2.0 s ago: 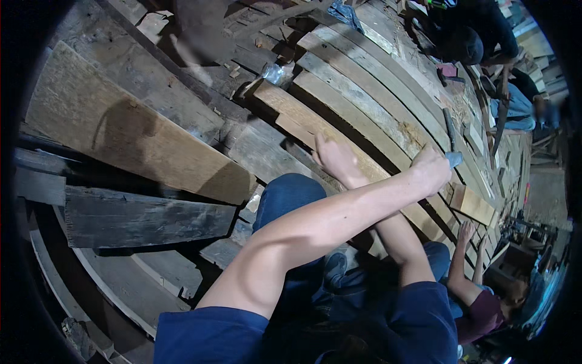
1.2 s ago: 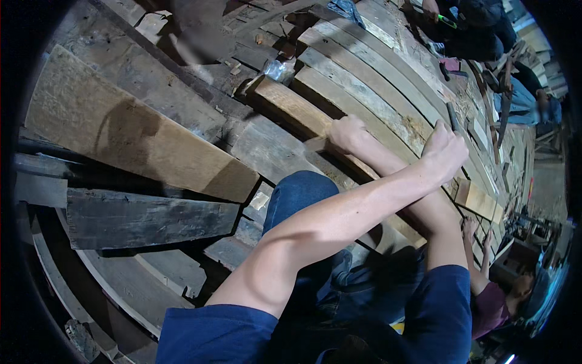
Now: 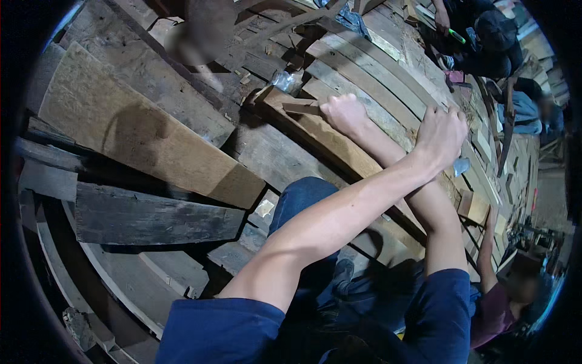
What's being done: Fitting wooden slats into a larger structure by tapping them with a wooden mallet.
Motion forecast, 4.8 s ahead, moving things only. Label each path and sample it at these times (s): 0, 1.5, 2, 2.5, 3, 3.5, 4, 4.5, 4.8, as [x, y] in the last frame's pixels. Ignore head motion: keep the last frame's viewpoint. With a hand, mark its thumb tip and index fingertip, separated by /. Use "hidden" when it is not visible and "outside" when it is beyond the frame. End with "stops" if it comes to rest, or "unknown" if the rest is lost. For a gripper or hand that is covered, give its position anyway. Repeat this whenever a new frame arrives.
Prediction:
short wooden stick: [312, 109] [316, 130] [323, 139] [335, 140] [344, 143] [352, 212] [346, 208] hidden hidden
left hand: [453, 135]/[453, 122] [452, 121]/[449, 113] [457, 133]/[454, 126] [458, 128]/[453, 122] [446, 129]/[442, 124] [414, 105]/[404, 100] [402, 98]/[387, 97] outside unknown
right hand: [330, 113]/[334, 114] [325, 132]/[334, 130] [342, 142]/[345, 142] [361, 137]/[367, 143] [358, 136]/[360, 140] [349, 226]/[355, 219] [346, 215]/[346, 214] unknown

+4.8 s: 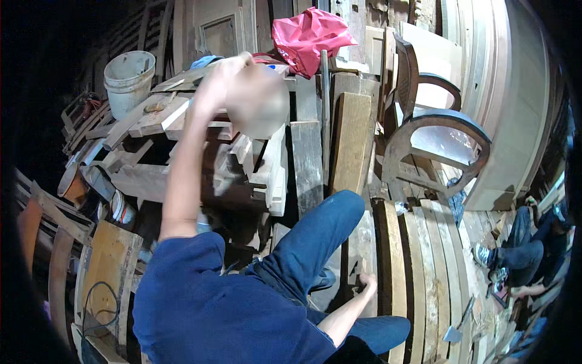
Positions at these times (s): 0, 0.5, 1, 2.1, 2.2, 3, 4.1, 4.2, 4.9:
short wooden stick: hidden hidden [361, 278] [361, 276] [361, 276] [360, 278] [358, 268] [360, 275] [378, 278]
smartphone: [229, 68] [229, 68] [230, 66] [237, 55] [239, 55] [246, 55] hidden hidden hidden
left hand: [264, 76]/[251, 76] [225, 77]/[212, 70] [219, 76]/[205, 65] [216, 75]/[214, 53] stops

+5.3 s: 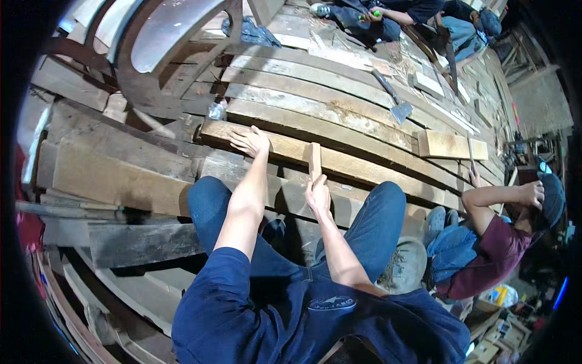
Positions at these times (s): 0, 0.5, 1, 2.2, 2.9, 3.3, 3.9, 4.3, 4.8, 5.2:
short wooden stick: [316, 167] [321, 169] [335, 174] [331, 171] [334, 173] [336, 174] [332, 171] stops
left hand: [252, 127]/[231, 130] [254, 125]/[234, 131] [255, 131]/[251, 130] [260, 133]/[257, 131] [244, 108]/[237, 111] [248, 106]/[239, 110] [237, 89]/[274, 108] [250, 86]/[289, 104] [262, 82]/[302, 96] [266, 78]/[286, 94]
right hand: [310, 180]/[319, 181] [312, 184]/[324, 182] [334, 185]/[344, 182] [329, 183]/[338, 179] [330, 184]/[342, 178] [331, 185]/[344, 179] [330, 184]/[341, 179] stops

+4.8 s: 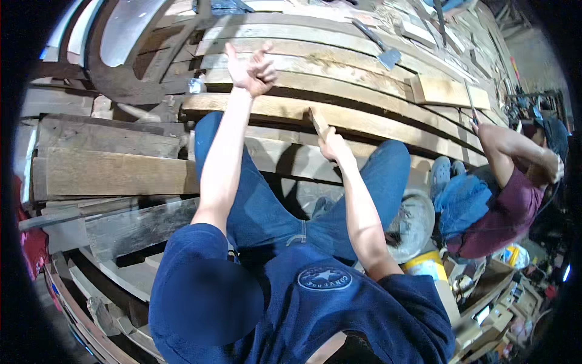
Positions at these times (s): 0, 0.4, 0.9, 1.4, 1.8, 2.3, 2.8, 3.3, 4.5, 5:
short wooden stick: [321, 126] [319, 127] [354, 124] [354, 128] [356, 138] [313, 134] [322, 131] [345, 127] [340, 149] [336, 148]
left hand: [224, 44]/[265, 48] [228, 39]/[250, 50] [237, 34]/[253, 48] [245, 33]/[266, 39] [235, 34]/[254, 46] [236, 35]/[253, 47] [239, 37]/[254, 50] [243, 37]/[253, 53] [286, 83]/[275, 84] [298, 94]/[282, 97]
right hand: [319, 139]/[332, 132] [317, 140]/[329, 135] [344, 129]/[354, 133] [336, 135]/[345, 140] [348, 135]/[347, 138] [327, 121]/[326, 120] [330, 123]/[333, 124] [345, 121]/[345, 121] [340, 142]/[333, 145] [338, 142]/[331, 146]

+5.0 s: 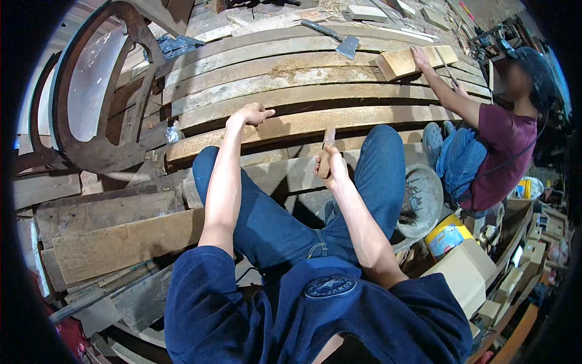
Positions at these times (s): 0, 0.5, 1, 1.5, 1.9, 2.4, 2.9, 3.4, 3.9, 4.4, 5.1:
short wooden stick: [326, 152] [310, 157] [309, 156] [322, 127] [314, 135] [314, 138] [315, 139] [321, 119] [311, 120] [316, 110] [264, 108]
left hand: [273, 112]/[259, 119] [267, 119]/[254, 123] [265, 112]/[255, 116] [278, 110]/[267, 117] [270, 117]/[259, 120] [271, 116]/[259, 122] [272, 114]/[261, 122] [272, 108]/[262, 114] [266, 108]/[258, 112] [270, 109]/[261, 117] [273, 132]/[259, 134]
right hand: [327, 146]/[321, 151] [313, 149]/[306, 156] [308, 148]/[302, 156] [323, 130]/[323, 133] [317, 146]/[325, 136] [319, 148]/[325, 135] [321, 146]/[325, 135] [326, 133]/[332, 131] [307, 134]/[318, 134] [316, 123]/[326, 119] [272, 107]/[284, 102]

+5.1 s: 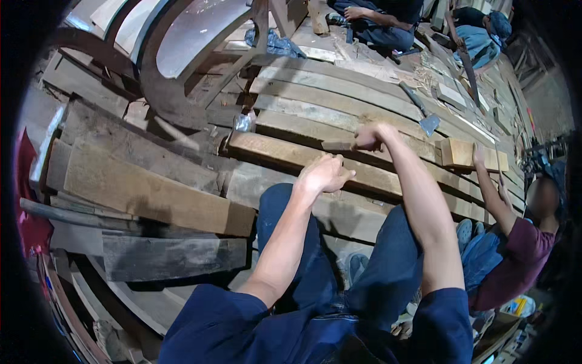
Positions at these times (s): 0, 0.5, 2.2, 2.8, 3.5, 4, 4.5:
short wooden stick: [347, 147] [354, 156] [388, 183] [380, 198] [388, 195] [368, 180] [335, 169]
left hand: [351, 173]/[336, 168] [368, 207]/[351, 190] [374, 230]/[357, 210] [377, 244]/[365, 224] [379, 244]/[367, 228] [377, 250]/[367, 228] [348, 249]/[332, 226]
right hand: [355, 149]/[366, 150] [363, 161]/[375, 159] [398, 192]/[413, 188] [392, 205]/[407, 200] [399, 204]/[415, 202] [370, 181]/[380, 180] [344, 173]/[356, 170]

